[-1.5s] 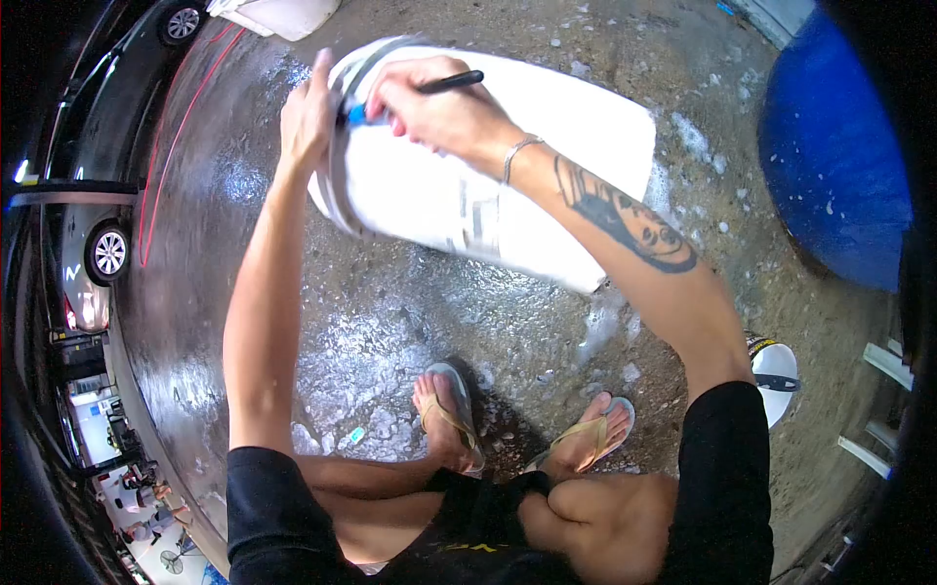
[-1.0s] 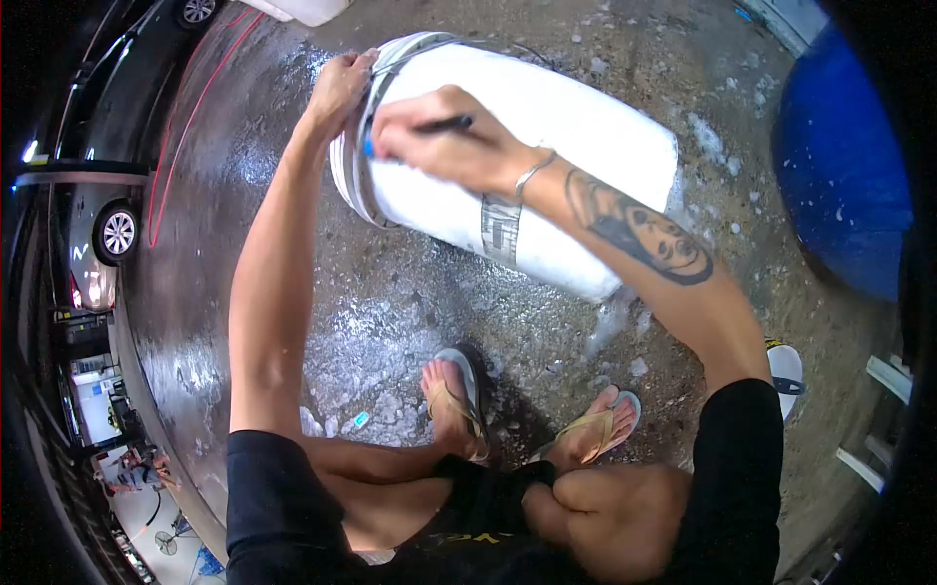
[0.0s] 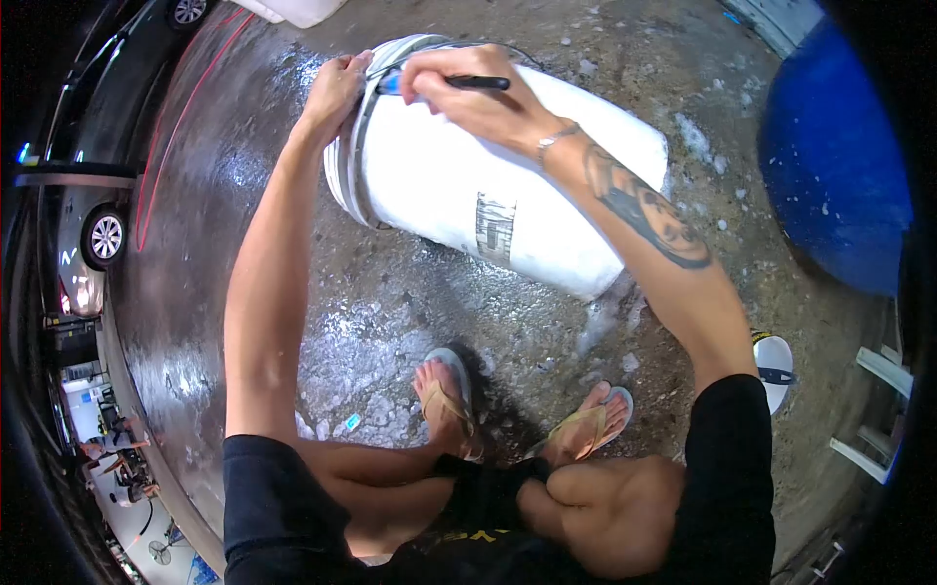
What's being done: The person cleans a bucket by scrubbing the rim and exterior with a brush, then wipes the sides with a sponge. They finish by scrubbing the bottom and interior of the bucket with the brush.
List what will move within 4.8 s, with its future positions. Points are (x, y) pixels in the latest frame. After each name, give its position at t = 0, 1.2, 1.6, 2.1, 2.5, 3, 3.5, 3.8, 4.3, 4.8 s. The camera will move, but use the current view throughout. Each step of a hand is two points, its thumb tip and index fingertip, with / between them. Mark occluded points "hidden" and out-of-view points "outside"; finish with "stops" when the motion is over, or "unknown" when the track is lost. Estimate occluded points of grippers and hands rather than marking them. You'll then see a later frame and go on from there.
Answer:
large white plastic bucket: (495, 161) (499, 157) (499, 161) (508, 138) (523, 136) (514, 139) stops
black detailing brush with blue collar: (436, 83) (444, 75) (422, 123) (429, 187) (458, 145) (493, 31) (381, 115) (379, 229) (403, 264) (414, 247)
left hand: (368, 48)/(370, 66) (371, 46)/(376, 62) (367, 50)/(368, 69) (378, 25)/(370, 43) (396, 29)/(393, 38) (395, 29)/(392, 41) (392, 27)/(386, 37) (396, 21)/(388, 31) (394, 11)/(385, 24) (365, 34)/(389, 49)
right hand: (419, 78)/(412, 92) (420, 72)/(420, 79) (391, 132)/(391, 137) (395, 187)/(390, 186) (418, 131)/(416, 137) (446, 22)/(424, 39) (347, 122)/(345, 122) (370, 231)/(375, 225) (403, 266)/(406, 262) (408, 243)/(406, 241)

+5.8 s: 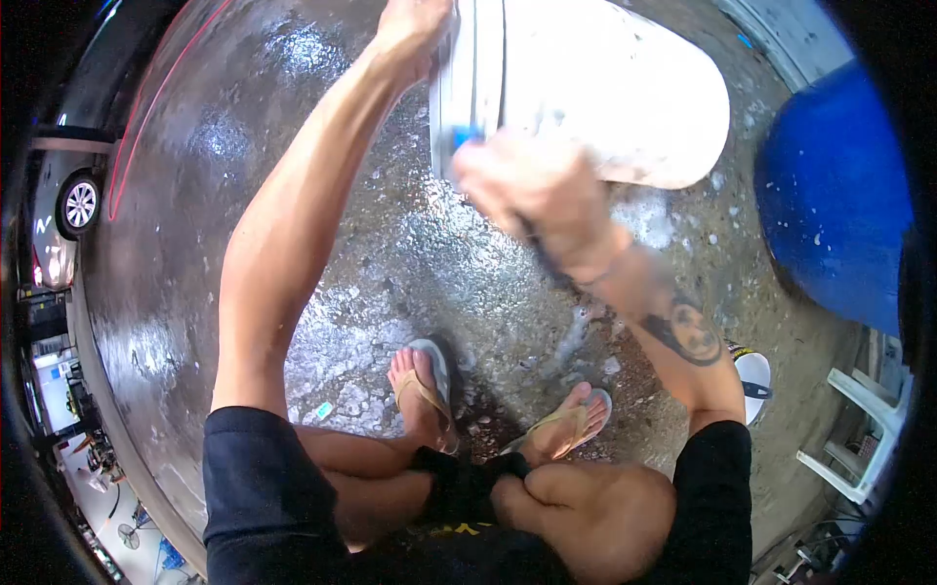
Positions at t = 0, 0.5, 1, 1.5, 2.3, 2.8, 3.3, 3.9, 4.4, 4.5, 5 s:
large white plastic bucket: (574, 88) (552, 97) (547, 97) (535, 95) (525, 127) (532, 111) (499, 96) (518, 81) (598, 170) (594, 179) (611, 178)
black detailing brush with blue collar: (505, 202) (473, 229) (519, 245) (553, 207) (544, 289) (534, 276) (524, 244) (740, 379) (705, 397) (710, 393) (773, 332)
left hand: outside/(473, 13) outside/(456, 4) (447, 161)/(454, 181) (402, 54)/(431, 74) (368, 36)/(392, 45) (401, 86)/(412, 92) (361, 28)/(369, 39) (372, 45)/(361, 42) (458, 47)/(451, 57) (479, 42)/(465, 52) (532, 22)/(471, 15)
right hand: (459, 176)/(459, 167) (454, 218)/(460, 219) (500, 234)/(499, 232) (533, 188)/(522, 206) (528, 272)/(525, 276) (518, 261)/(516, 262) (505, 223)/(499, 224) (740, 361)/(742, 338) (687, 397)/(682, 389) (696, 401)/(688, 393) (778, 325)/(769, 296)

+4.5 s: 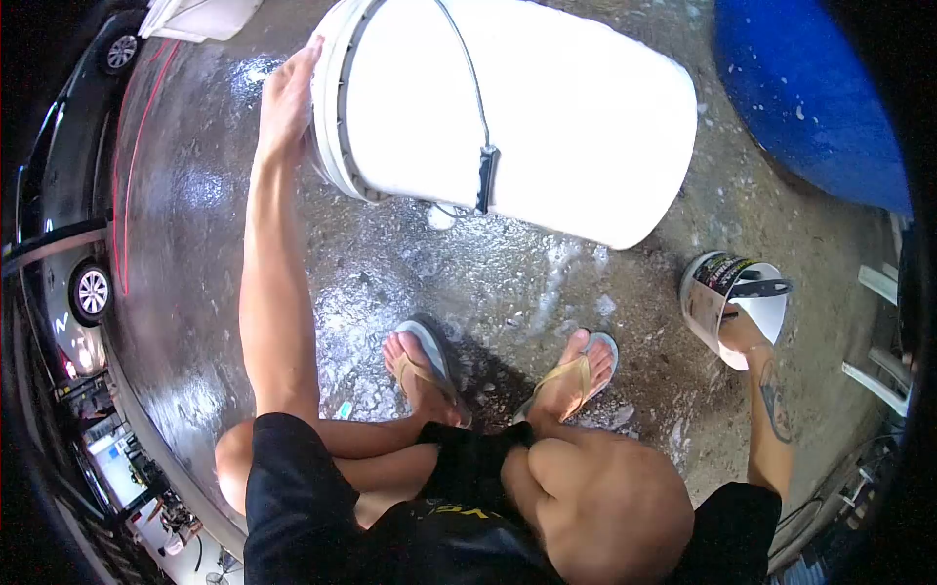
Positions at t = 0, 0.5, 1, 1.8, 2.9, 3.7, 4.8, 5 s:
large white plastic bucket: (498, 114) (514, 106) (501, 120) (487, 143) (485, 155) (486, 160) stops
black detailing brush with blue collar: (728, 314) (744, 222) (473, 93) outside (475, 22) (472, 31) outside (492, 4)
left hand: (317, 40)/(328, 50) outside/(318, 17) (361, 47)/(305, 46) (308, 113)/(289, 117) (313, 64)/(296, 71) (305, 86)/(292, 87) (297, 112)/(284, 105) (298, 112)/(286, 103)
right hand: (714, 326)/(704, 319) (746, 210)/(724, 176) (422, 89)/(413, 89) outside (428, 17)/(423, 17) (432, 29)/(420, 36) outside/(451, 3) outside/(431, 16)

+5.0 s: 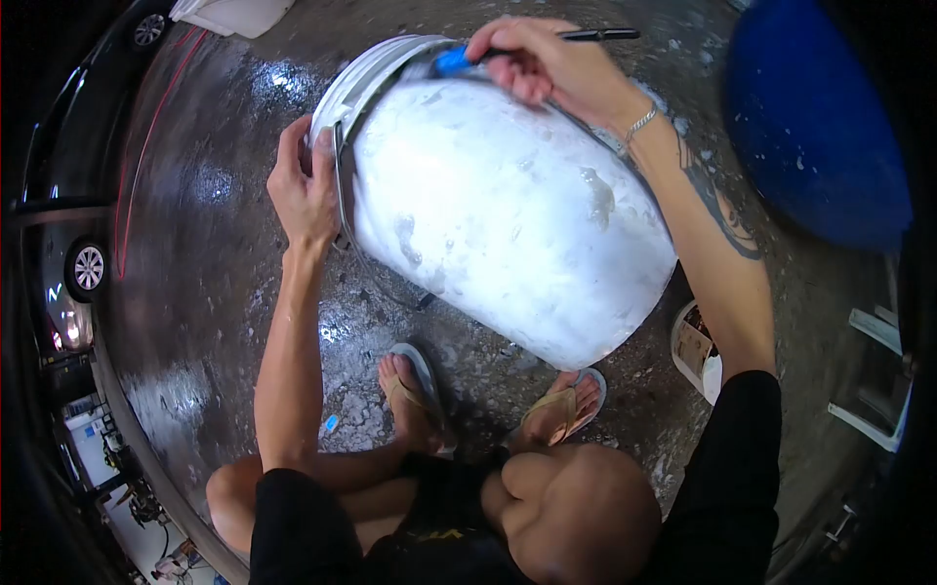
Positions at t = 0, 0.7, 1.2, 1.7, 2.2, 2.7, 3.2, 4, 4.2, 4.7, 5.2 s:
large white plastic bucket: (498, 202) (486, 220) (455, 260) (456, 263) (456, 265) (445, 266) (451, 264) (448, 265) (446, 270) (430, 276) (425, 280)
black detailing brush with blue collar: (524, 47) (514, 79) (461, 148) (469, 100) (420, 174) (462, 110) (449, 109) (480, 153) (475, 145) (498, 156) (477, 167)
left hand: (326, 128)/(313, 117) (301, 176)/(290, 159) (288, 115)/(295, 141) (284, 120)/(293, 129) (291, 117)/(300, 126) (312, 113)/(314, 122) (334, 101)/(326, 115) (322, 106)/(313, 129) (329, 112)/(318, 131) (288, 152)/(285, 176) (283, 154)/(276, 175)
right hand: (491, 30)/(465, 51) (480, 72)/(458, 84) (420, 137)/(409, 142) (420, 93)/(407, 114) (361, 179)/(352, 194) (408, 105)/(397, 125) (400, 121)/(383, 146) (453, 123)/(444, 128) (436, 129)/(422, 144) (476, 135)/(467, 145) (453, 146)/(439, 158)

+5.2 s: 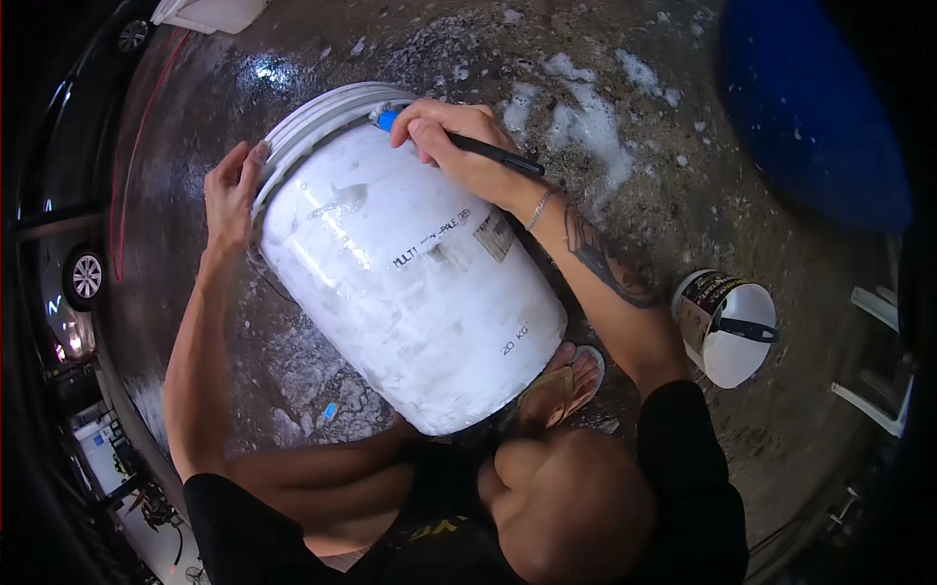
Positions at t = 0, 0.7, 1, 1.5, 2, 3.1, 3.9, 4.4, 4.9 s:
large white plastic bucket: (410, 260) (404, 273) (442, 244) (463, 150) (435, 165) (427, 188) (438, 196) (431, 206) (424, 212)
black detailing brush with blue collar: (454, 140) (755, 365) (708, 328) (761, 328) (610, 63) (333, 181) (493, 80) (399, 116) (411, 91)
left hand: (260, 142)/(256, 164) (448, 123)/(409, 93) (424, 108)/outside (303, 129)/(259, 77) (276, 148)/(252, 122) (296, 68)/(308, 46) (353, 68)/(304, 54) (285, 68)/(274, 86) (276, 86)/(268, 110)
right hand: (428, 120)/(415, 134) (748, 345)/(737, 347) (699, 332)/(699, 326) (735, 330)/(734, 324) (550, 39)/(535, 37) (303, 184)/(296, 177) (459, 73)/(448, 86) (364, 119)/(357, 129) (363, 90)/(357, 101)

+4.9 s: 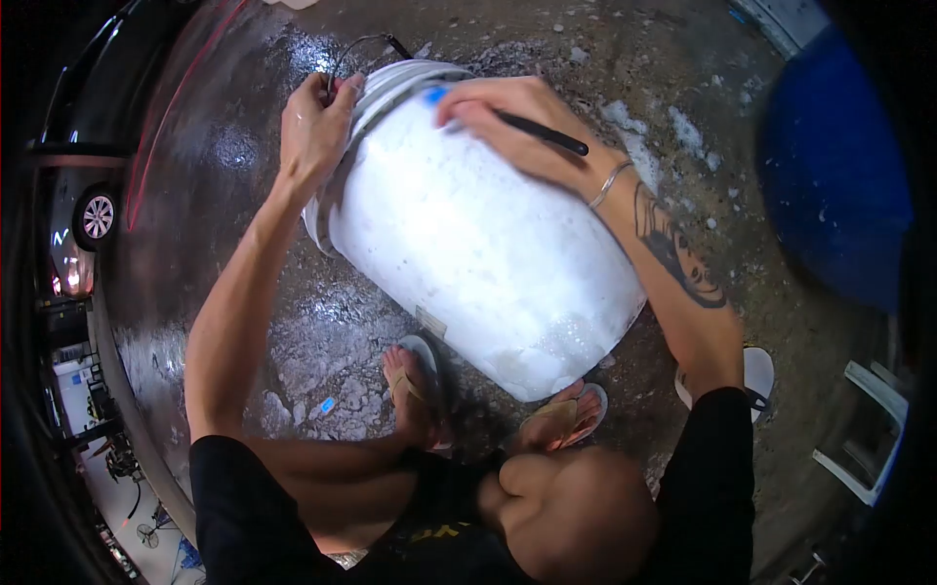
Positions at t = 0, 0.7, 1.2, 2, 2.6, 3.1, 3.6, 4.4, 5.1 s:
large white plastic bucket: (477, 234) (478, 233) (482, 225) (477, 238) (467, 250) (474, 238) (468, 242) (485, 222) (526, 222)
black detailing brush with blue collar: (501, 118) (509, 75) (454, 151) (508, 89) (478, 125) (455, 139) (447, 156) (595, 126) hidden
left hand: (357, 75)/(340, 96) (368, 67)/(346, 89) (400, 47)/(378, 62) (353, 90)/(335, 113) (324, 119)/(310, 145) (348, 89)/(334, 113) (338, 100)/(326, 121) (352, 79)/(312, 83) (472, 49)/(437, 8)
right hand: (457, 106)/(444, 114) (470, 71)/(449, 89) (410, 153)/(405, 167) (469, 88)/(458, 103) (439, 114)/(432, 130) (448, 114)/(453, 116) (435, 135)/(437, 140) (569, 115)/(564, 103) (700, 390)/(694, 385)

